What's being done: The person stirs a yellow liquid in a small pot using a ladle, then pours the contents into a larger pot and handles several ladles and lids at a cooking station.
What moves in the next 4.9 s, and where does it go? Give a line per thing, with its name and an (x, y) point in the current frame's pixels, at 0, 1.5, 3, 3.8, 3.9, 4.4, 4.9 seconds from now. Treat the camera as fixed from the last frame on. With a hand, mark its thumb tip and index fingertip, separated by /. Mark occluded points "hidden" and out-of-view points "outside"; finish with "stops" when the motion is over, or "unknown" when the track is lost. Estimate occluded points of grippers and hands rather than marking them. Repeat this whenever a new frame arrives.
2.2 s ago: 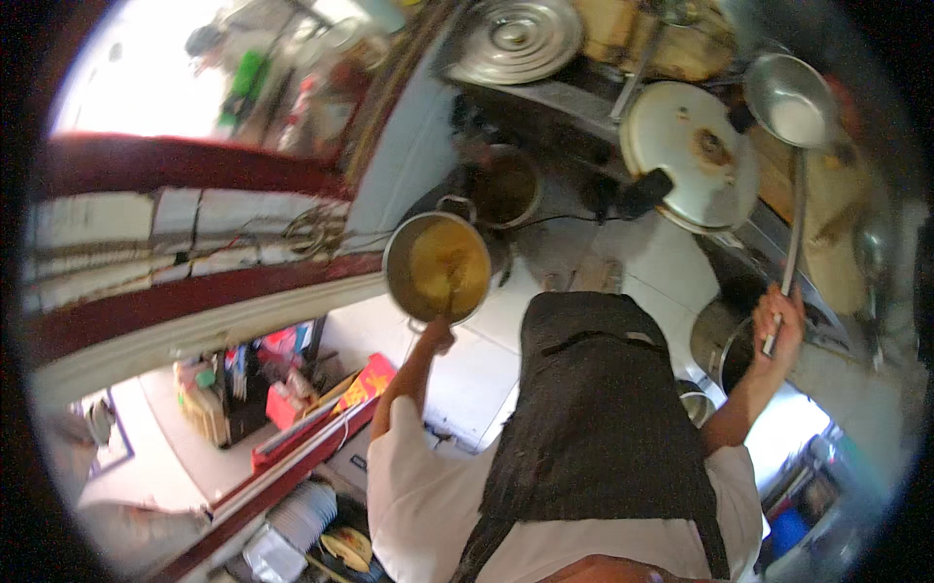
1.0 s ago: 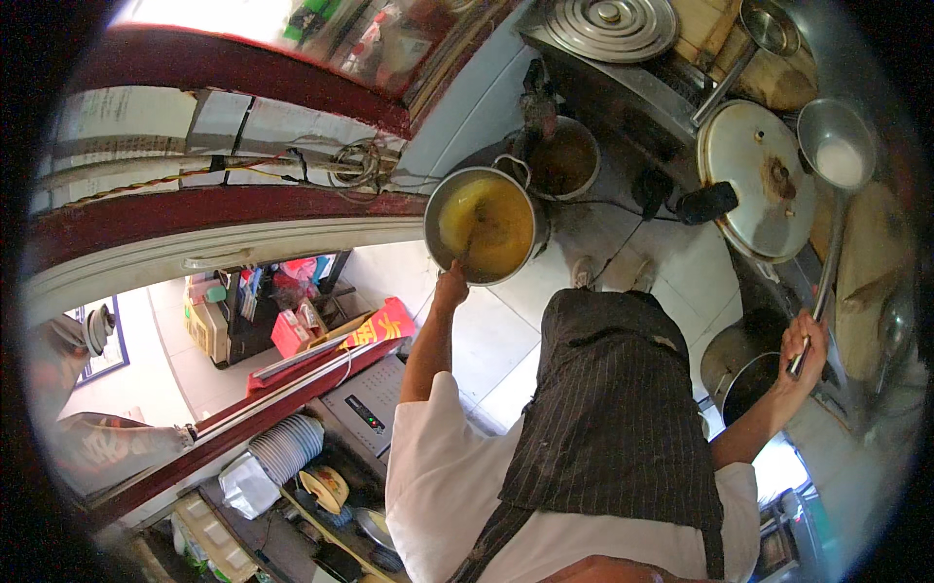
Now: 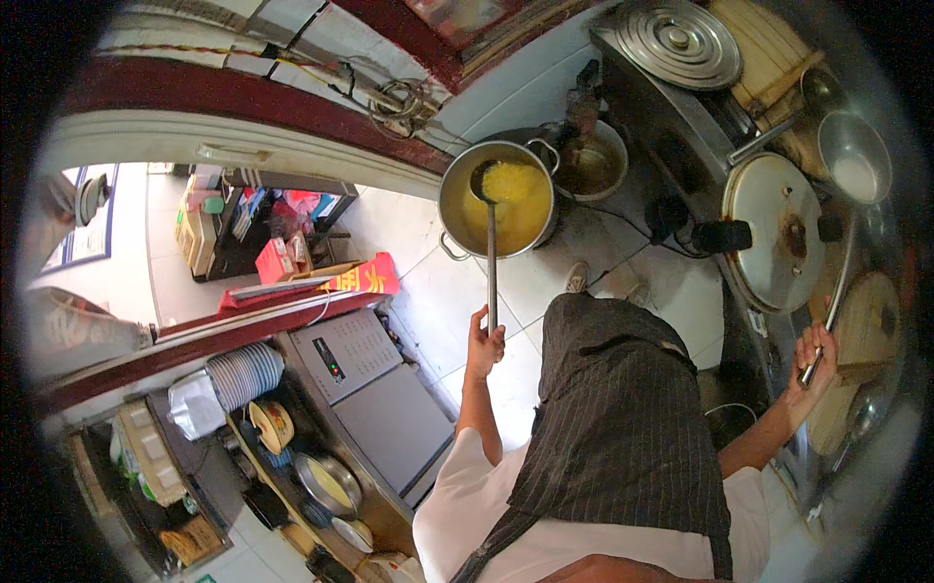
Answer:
long-handled stirring ladle: (492, 240) (562, 212) hidden hidden hidden hidden hidden
large long-handled steel dipper: (855, 201) (885, 291) (894, 299) (874, 344) (870, 328) (859, 306) (854, 273)
round ridged steel pot lid: (677, 42) (689, 24) (498, 199) (690, 324) (690, 324) hidden hidden
left hand: (503, 328)/(491, 310) (652, 41)/(665, 31) (494, 205)/(491, 203) (812, 338)/(810, 328) (806, 331)/(808, 319) (809, 266)/(803, 264) (806, 237)/(813, 222)
right hand: (825, 327)/(829, 299) (812, 384)/(822, 376) (816, 395)/(825, 368) (819, 342)/(815, 335) (819, 345)/(815, 341) (835, 342)/(832, 354) (838, 382)/(837, 371)

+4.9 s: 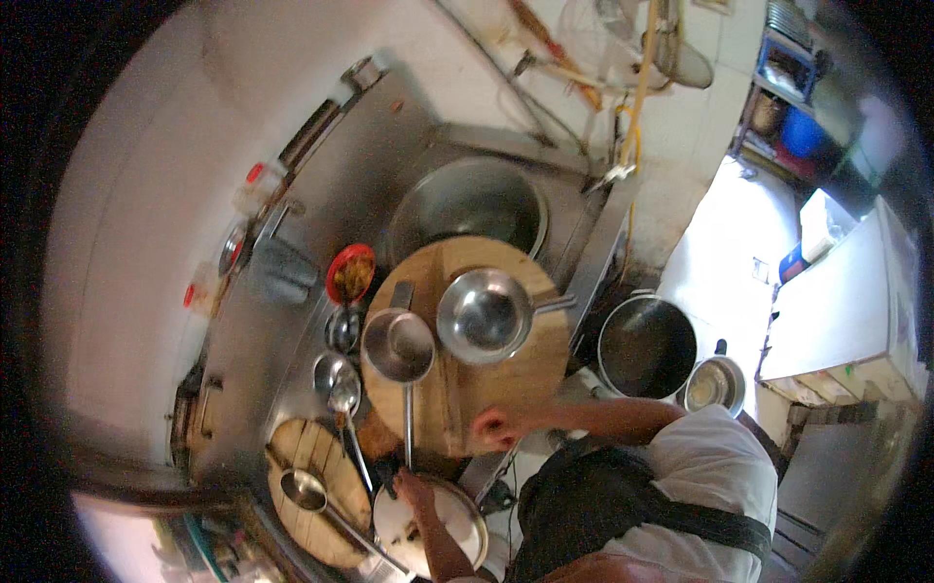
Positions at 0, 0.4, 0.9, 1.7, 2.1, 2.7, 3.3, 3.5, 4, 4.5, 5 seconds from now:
yellowish water hose with white valve: (642, 80) (642, 80) (643, 0) (550, 226) (596, 280) (602, 277) (612, 277) (605, 276) (608, 276) (614, 281) (621, 282)
left hand: (415, 477)/(400, 471) (400, 437)/(387, 435) (428, 320)/(425, 311) (570, 217)/(586, 228) (571, 257)/(586, 260) (585, 266)/(601, 266) (595, 261)/(608, 268) (585, 259)/(599, 266) (589, 258)/(604, 263) (597, 263)/(609, 272) (610, 263)/(619, 273)
right hand: (487, 441)/(481, 441) (629, 104)/(639, 94) (636, 73)/(646, 56) (657, 190)/(659, 192) (704, 189)/(688, 186) (704, 195)/(693, 192) (709, 219)/(699, 211) (705, 224)/(693, 213) (705, 229)/(695, 216) (706, 231)/(697, 220) (714, 236)/(705, 225)

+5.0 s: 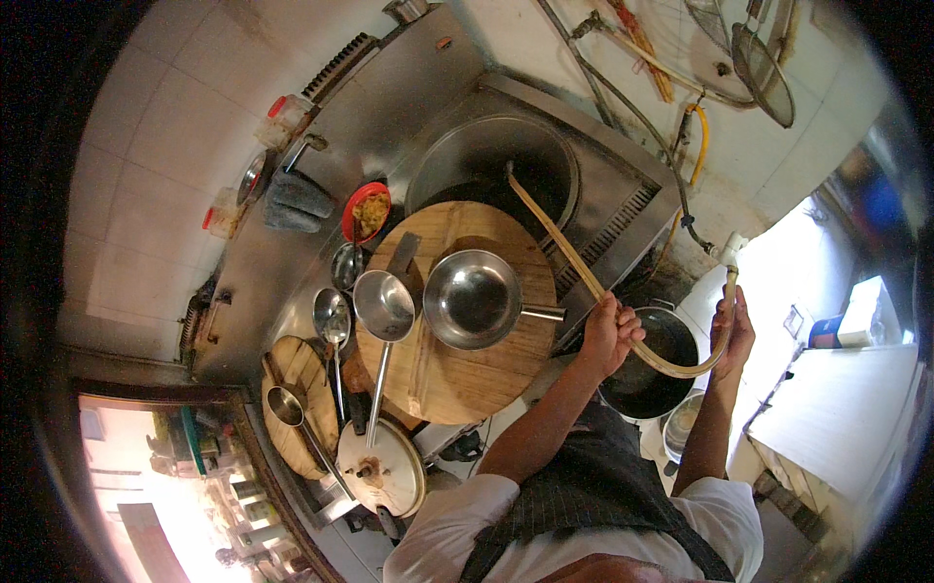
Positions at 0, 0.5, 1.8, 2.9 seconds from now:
yellowish water hose with white valve: (616, 318) (614, 324) (595, 348) (595, 338)
left hand: (610, 294)/(614, 311) (603, 300)/(615, 314) (589, 323)/(600, 338) (587, 324)/(599, 335)
right hand: (740, 305)/(737, 286) (731, 304)/(731, 292) (721, 278)/(733, 264) (722, 263)/(717, 251)

